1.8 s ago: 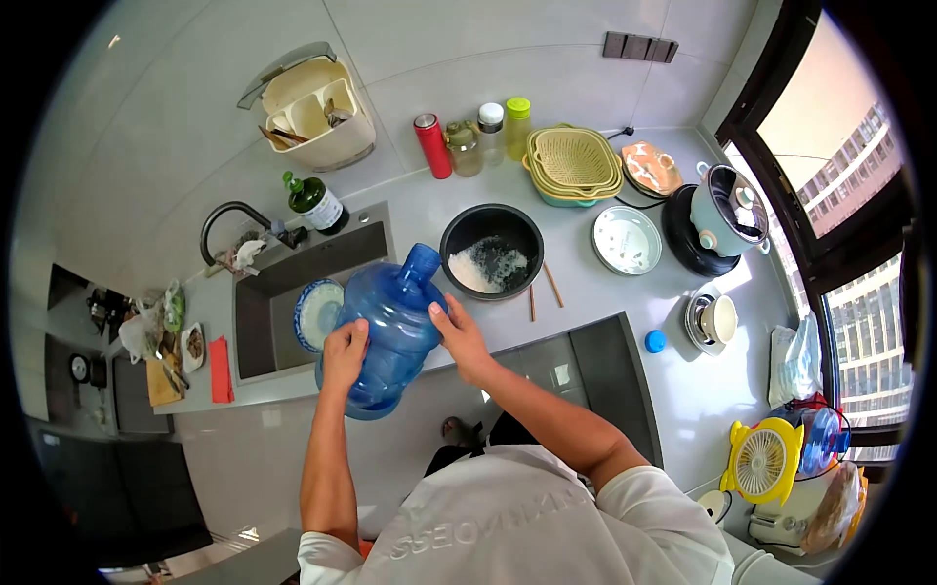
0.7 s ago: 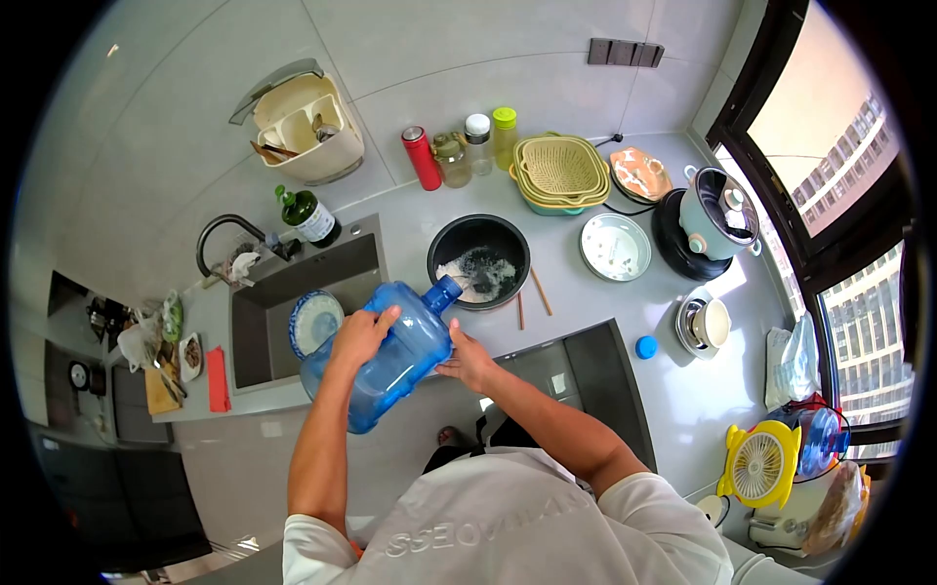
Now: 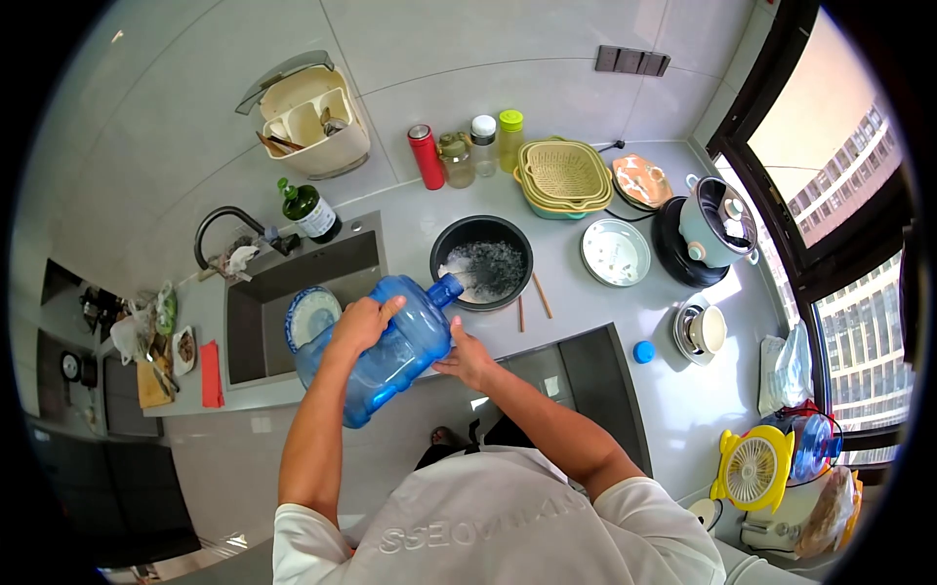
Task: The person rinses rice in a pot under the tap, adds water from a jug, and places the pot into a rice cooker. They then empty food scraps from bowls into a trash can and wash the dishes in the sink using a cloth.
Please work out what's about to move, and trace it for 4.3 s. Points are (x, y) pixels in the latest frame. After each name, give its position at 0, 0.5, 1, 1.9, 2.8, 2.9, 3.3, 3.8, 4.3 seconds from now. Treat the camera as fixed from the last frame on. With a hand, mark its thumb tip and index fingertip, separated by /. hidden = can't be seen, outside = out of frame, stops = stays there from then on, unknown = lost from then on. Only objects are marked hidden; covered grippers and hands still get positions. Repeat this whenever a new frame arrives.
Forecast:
large blue water jug: (379, 348) (375, 343) (372, 336) (373, 334) (375, 339) (375, 341) (389, 347) (431, 352) (631, 390)
left hand: (404, 297)/(381, 327) (404, 292)/(377, 320) (407, 285)/(378, 308) (409, 285)/(379, 309) (406, 289)/(378, 317) (406, 288)/(377, 318) (397, 307)/(383, 340) (421, 330)/(414, 361) (644, 387)/(614, 415)
right hand: (457, 315)/(441, 334) (456, 312)/(439, 334) (456, 311)/(437, 333) (456, 312)/(435, 334) (457, 313)/(438, 337) (457, 313)/(441, 337) (456, 313)/(449, 326) (503, 335)/(506, 331) (698, 428)/(700, 415)

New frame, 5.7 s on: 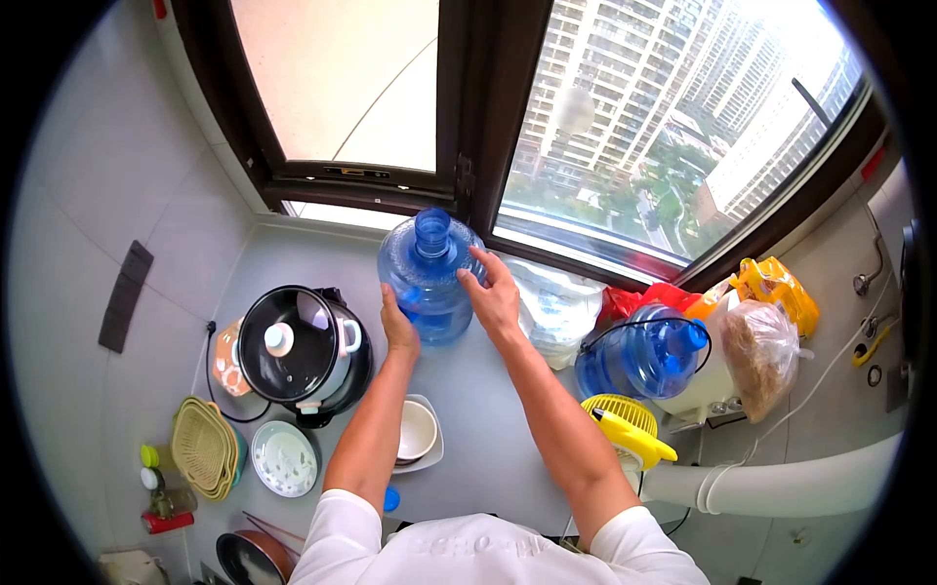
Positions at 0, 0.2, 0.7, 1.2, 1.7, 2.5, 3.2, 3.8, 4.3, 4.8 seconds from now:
small blue jug cap: (391, 499) (391, 499) (391, 499) (384, 500) (388, 493) (438, 290) (423, 229) stops
left hand: (382, 284)/(403, 275) (379, 281)/(401, 270) (370, 371)/(381, 354) (324, 510)/(336, 493) (319, 517)/(334, 502) (368, 341)/(377, 310) (383, 265)/(390, 240) stops
right hand: (463, 273)/(477, 249) (456, 272)/(468, 248) (452, 357)/(457, 334) (384, 524)/(370, 511) (384, 526)/(371, 508) (430, 335)/(433, 292) (422, 239)/(406, 212) (426, 195)/(439, 207) (431, 205)/(435, 205) (444, 213)/(449, 211)

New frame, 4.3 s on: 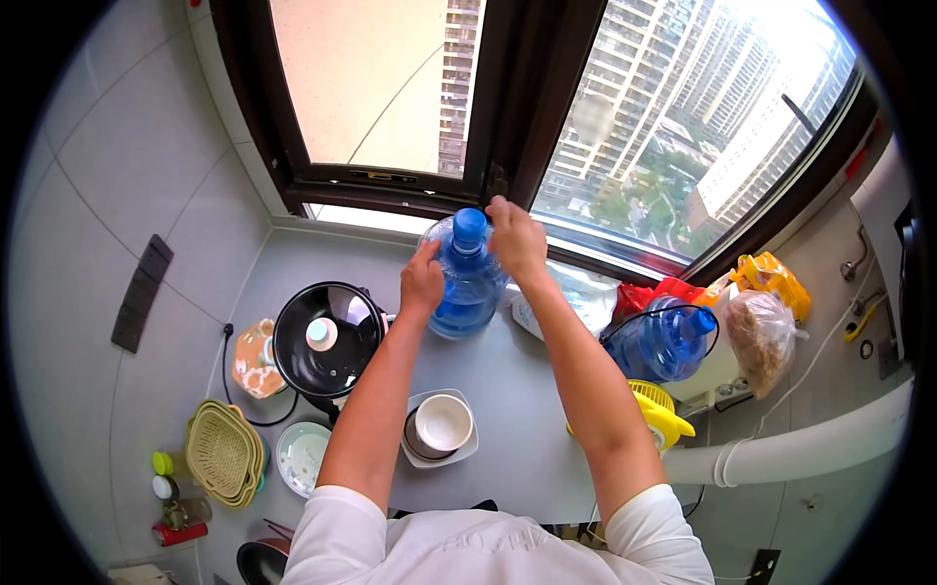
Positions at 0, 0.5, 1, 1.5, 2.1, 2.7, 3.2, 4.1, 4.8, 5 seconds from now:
black inner rice pot: (262, 562) (262, 562) (262, 562) (262, 562) (262, 562) (280, 569) (283, 574) hidden hidden hidden
left hand: (431, 260)/(440, 240) (431, 262)/(439, 240) (431, 263)/(434, 238) (410, 419)/(408, 378) outside outside outside unknown
right hand: (490, 201)/(486, 204) (502, 209)/(500, 209) (516, 232)/(508, 231) (466, 388)/(455, 379) (310, 556)/(307, 553) (277, 561)/(272, 551) (269, 556)/(268, 553) unknown

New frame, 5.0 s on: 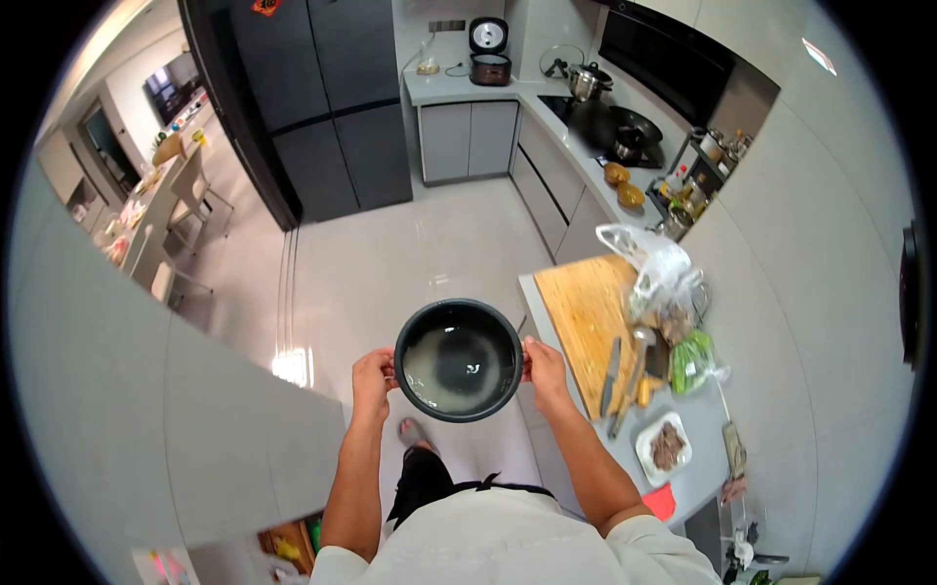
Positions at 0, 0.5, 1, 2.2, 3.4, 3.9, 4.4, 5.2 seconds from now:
black inner rice pot: (458, 360) (443, 181) (465, 105) (491, 52) (490, 60) stops
left hand: (385, 357)/(399, 352) (396, 155)/(406, 157) (433, 84)/(441, 87) (472, 39)/(475, 41) (474, 53)/(473, 58) stops
right hand: (530, 337)/(517, 350) (492, 165)/(481, 171) (499, 90)/(494, 95) (512, 38)/(509, 42) (511, 52)/(512, 58) stops

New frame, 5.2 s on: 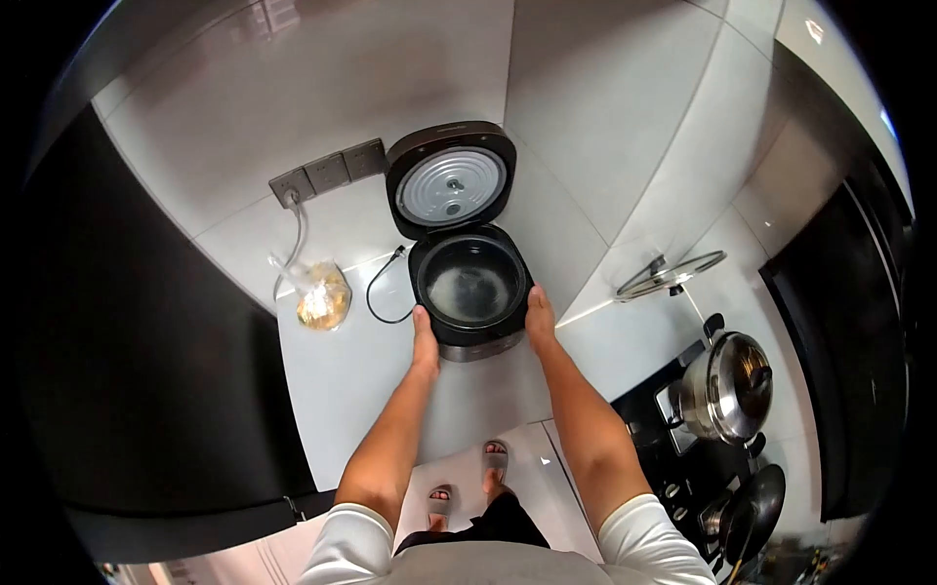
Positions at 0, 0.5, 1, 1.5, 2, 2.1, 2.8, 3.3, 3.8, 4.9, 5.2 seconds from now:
brown rice cooker: (470, 282) (477, 306) stops
right hand: (533, 288)/(532, 283) (546, 311)/(547, 303) (601, 383)/(601, 370) outside outside outside outside outside outside unknown

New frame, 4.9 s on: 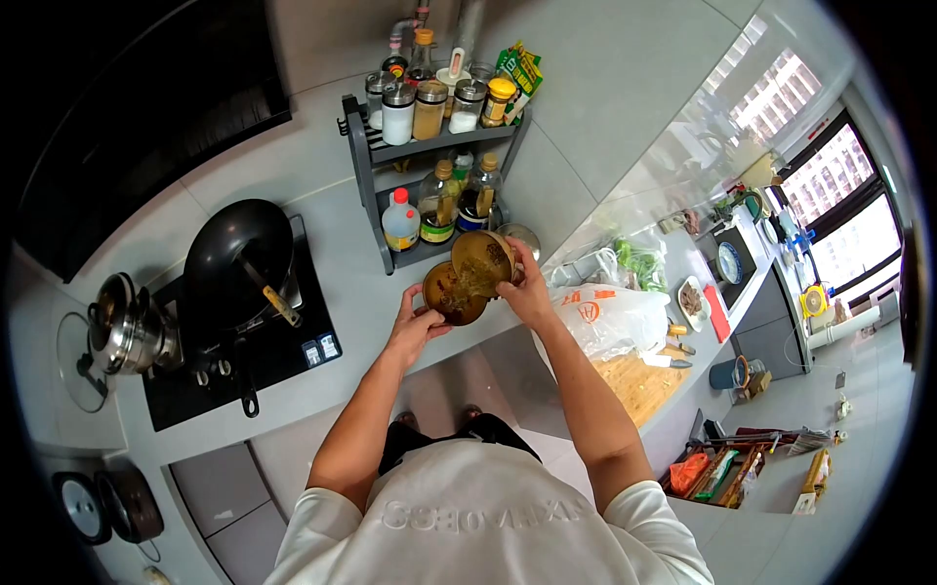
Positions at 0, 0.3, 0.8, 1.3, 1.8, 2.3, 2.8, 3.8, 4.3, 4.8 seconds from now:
amber bowl with reddish-brown scraps: (452, 295) (452, 293) (451, 287) (451, 288) (453, 285) (486, 295) (614, 363) (759, 408) (775, 350) (759, 311)
amber bowl with greenish scraps: (483, 263) (479, 268) (471, 268) (467, 270) (462, 266) (512, 278) (664, 358) (787, 404) (792, 346) (774, 302)
left hand: (442, 318)/(426, 287) (440, 316)/(424, 283) (439, 312)/(424, 278) (438, 309)/(424, 275) (439, 306)/(426, 273) (470, 314)/(461, 278) (603, 383)/(599, 342) (759, 415)/(758, 394) (777, 356)/(772, 339) (765, 320)/(756, 306)
right hand: (498, 286)/(507, 239) (496, 290)/(499, 245) (485, 297)/(477, 255) (481, 299)/(473, 260) (477, 289)/(464, 254) (523, 299)/(528, 262) (665, 378)/(691, 359) (785, 413)/(799, 406) (793, 352)/(802, 344) (781, 305)/(783, 295)

